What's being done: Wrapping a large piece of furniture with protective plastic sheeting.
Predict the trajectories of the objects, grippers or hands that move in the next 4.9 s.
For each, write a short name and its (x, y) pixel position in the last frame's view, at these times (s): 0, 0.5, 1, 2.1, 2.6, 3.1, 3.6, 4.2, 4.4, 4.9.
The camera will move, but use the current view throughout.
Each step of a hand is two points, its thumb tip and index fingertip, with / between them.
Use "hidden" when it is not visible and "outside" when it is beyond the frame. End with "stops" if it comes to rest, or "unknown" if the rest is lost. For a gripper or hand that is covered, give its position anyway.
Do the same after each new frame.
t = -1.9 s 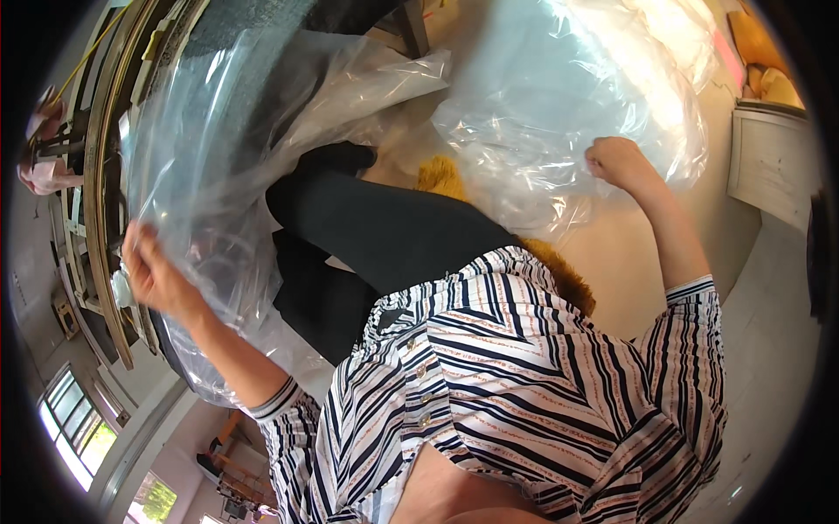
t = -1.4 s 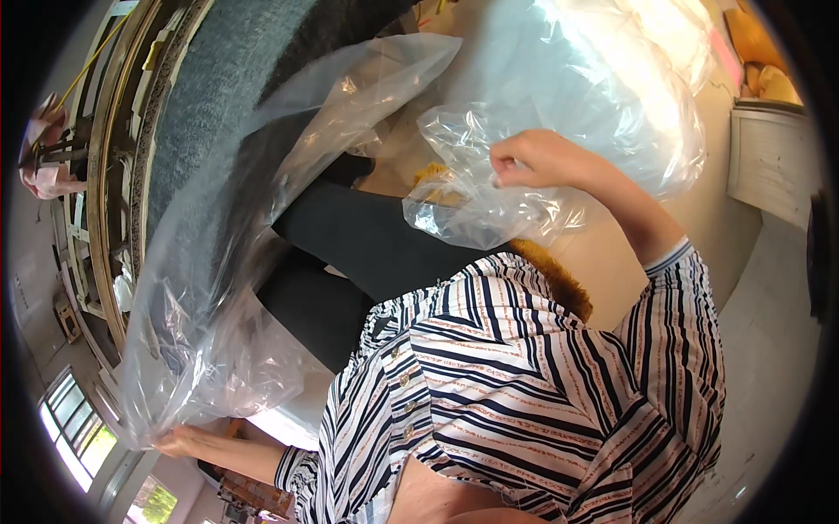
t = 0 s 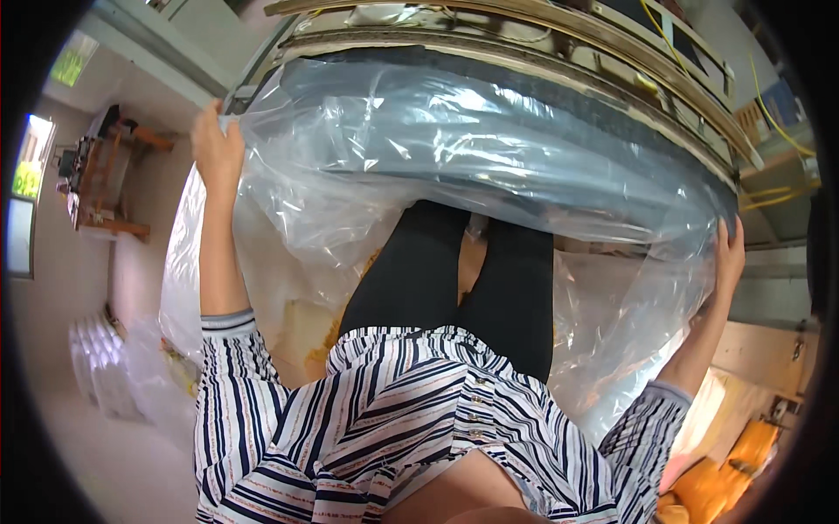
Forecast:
large clear plastic sheet: (452, 151) (456, 164) (449, 146) (455, 192) (463, 201) (496, 234) (475, 243) (472, 250) (481, 242) (486, 218)
left hand: (231, 116)/(228, 106) (366, 94)/(362, 69) (511, 166)/(512, 126) (387, 78)/(381, 74) (380, 66)/(374, 65) (259, 65)/(249, 71) (264, 70)/(251, 73) (270, 73)/(260, 77) (272, 73)/(261, 76) (206, 74)/(209, 71)
right hand: (725, 224)/(730, 222) (722, 131)/(718, 115) (569, 60)/(571, 54) (592, 299)/(593, 305) (632, 286)/(624, 292) (615, 294)/(619, 288) (601, 264)/(585, 267) (609, 286)/(600, 292) (611, 262)/(604, 270) (624, 197)/(626, 198)

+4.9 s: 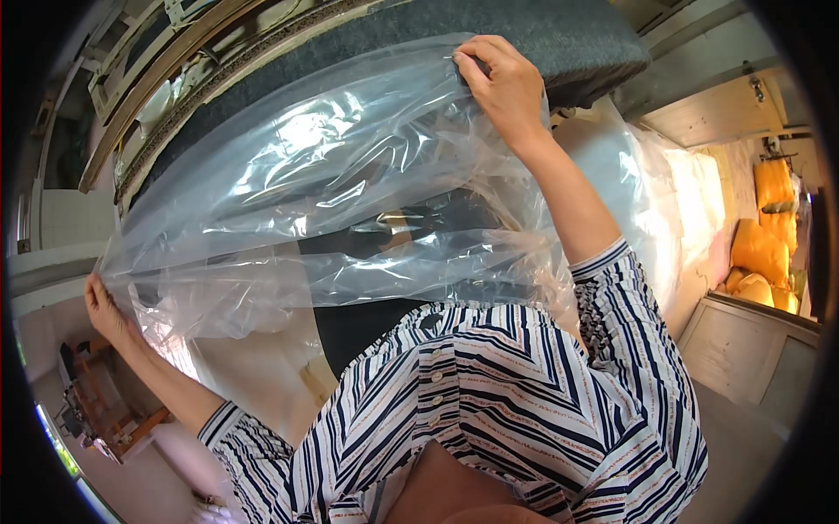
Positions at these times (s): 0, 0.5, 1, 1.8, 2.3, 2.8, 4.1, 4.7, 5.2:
large clear plastic sheet: (354, 190) (358, 203) (349, 222) (350, 221) (365, 221) (321, 161) (314, 171) (384, 185) (376, 196)
left hand: (92, 279)/(93, 273) (93, 343)/(91, 333) (75, 344)/(74, 338) (91, 357)/(91, 352) (95, 347)/(95, 340) (64, 238)/(68, 240) (102, 205)/(112, 200) (107, 296)/(109, 296) (205, 129)/(201, 126)
right hand: (464, 58)/(467, 57) (455, 48)/(460, 26) (458, 63)/(462, 40) (452, 58)/(450, 44) (478, 65)/(479, 58) outside outside (570, 44)/(561, 33) (518, 56)/(517, 56)

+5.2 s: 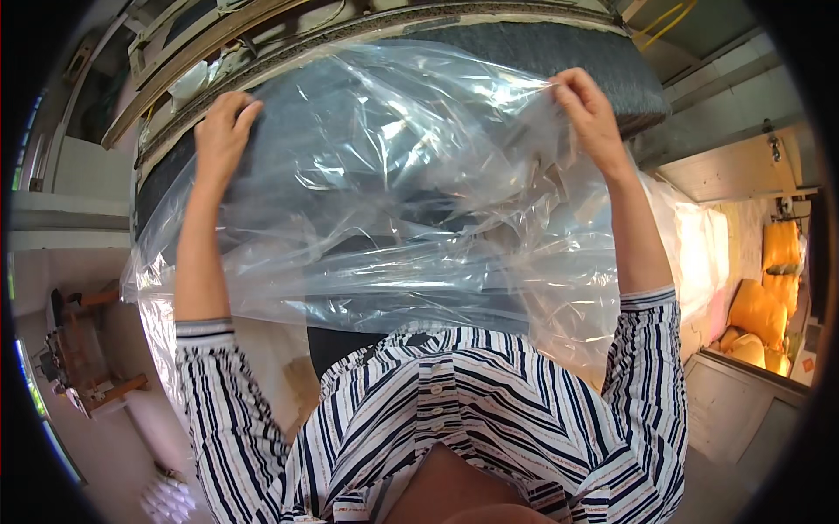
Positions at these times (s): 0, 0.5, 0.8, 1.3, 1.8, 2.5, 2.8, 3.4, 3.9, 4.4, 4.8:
large clear plastic sheet: (400, 203) (428, 201) (403, 234) (408, 212) (403, 213) (419, 201) (445, 194) (430, 198) (423, 191) (442, 210) (377, 185)
left hand: (243, 107)/(239, 103) (237, 150)/(235, 151) (172, 226)/(173, 226) (176, 189)/(176, 189) (173, 195)/(173, 195) (171, 202)/(171, 203) (170, 204)/(170, 205) unknown
right hand: (554, 93)/(553, 92) (605, 34)/(605, 24) (565, 140)/(555, 123) (613, 58)/(619, 48) (529, 199)/(523, 192) (601, 141)/(594, 139) (685, 100)/(673, 92) (569, 98)/(573, 75) (545, 70)/(546, 43) (553, 40)/(554, 36) (556, 4)/(560, 2)

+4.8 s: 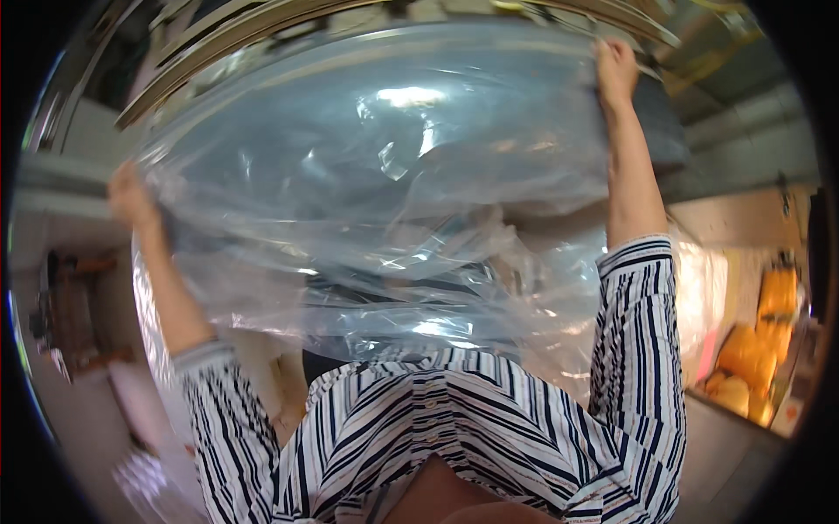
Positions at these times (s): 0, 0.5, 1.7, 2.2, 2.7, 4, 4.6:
large clear plastic sheet: (400, 196) (398, 187) (366, 201) (343, 214) (288, 218) (307, 225) (373, 252)
left hand: (130, 167)/(130, 166) (173, 113)/(173, 114) (191, 114)/(188, 111) (300, 100)/(270, 65) (199, 288)/(181, 283) (322, 309)/(303, 257) (311, 157)/(302, 126)
right hand: (600, 44)/(604, 42) (624, 50)/(623, 51) (660, 88)/(661, 88) (514, 121)/(501, 83) (441, 83)/(409, 66) (183, 172)/(197, 139) (380, 217)/(401, 196)

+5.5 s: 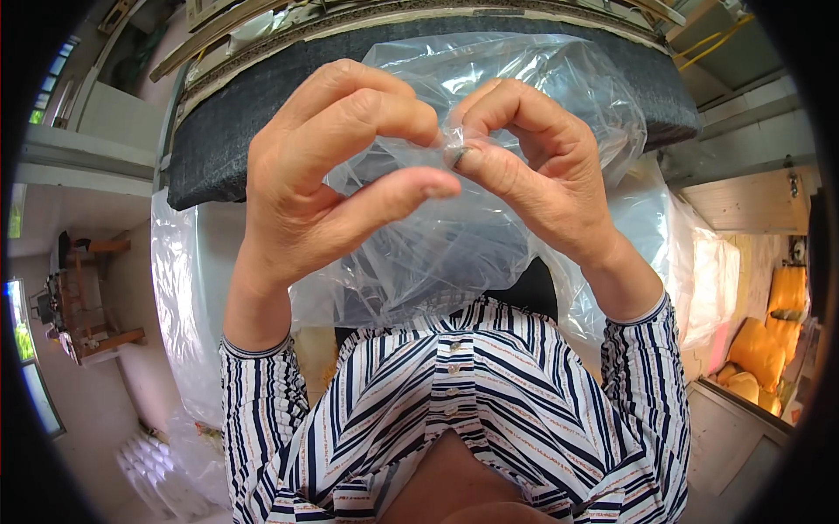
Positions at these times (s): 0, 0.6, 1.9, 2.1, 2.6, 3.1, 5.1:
large clear plastic sheet: (452, 210) (411, 190) (457, 213) (482, 154) (498, 175) (397, 179) (452, 136)
left hand: (438, 173)/(427, 136) (317, 87)/(324, 57) (137, 179)/(136, 181) (124, 198)/(122, 202) (128, 203)/(129, 206) (151, 151)/(153, 152) (159, 109)/(160, 108)
right hand: (463, 162)/(468, 148) (465, 130)/(435, 81) (718, 275)/(721, 277) (776, 131)/(771, 128) (668, 89)/(672, 79) (607, 11)/outside (726, 210)/(736, 186)

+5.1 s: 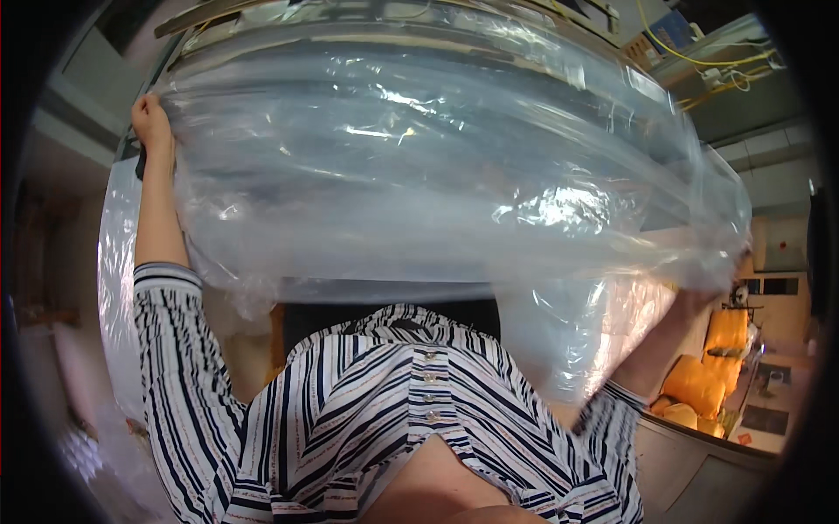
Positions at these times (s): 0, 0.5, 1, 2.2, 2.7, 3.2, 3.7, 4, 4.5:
large clear plastic sheet: (433, 177) (464, 211) (523, 231) (459, 220) (449, 179) (385, 186) (407, 182) (412, 186) (420, 184)
left hand: (158, 92)/(159, 91) (184, 70)/(190, 78) (189, 75)/(189, 75) (94, 159)/(95, 158) (85, 167)/(87, 156) (170, 81)/(171, 83) (169, 60)/(169, 60) (162, 64)/(160, 73) (147, 72)/(150, 75)
right hand: (662, 251)/(673, 232) (564, 308)/(565, 290) (742, 332)/(743, 331) (622, 143)/(623, 143) (665, 109)/(661, 106) (647, 123)/(647, 123) (648, 121)/(651, 126) (652, 128)/(659, 136) (660, 127)/(657, 133)

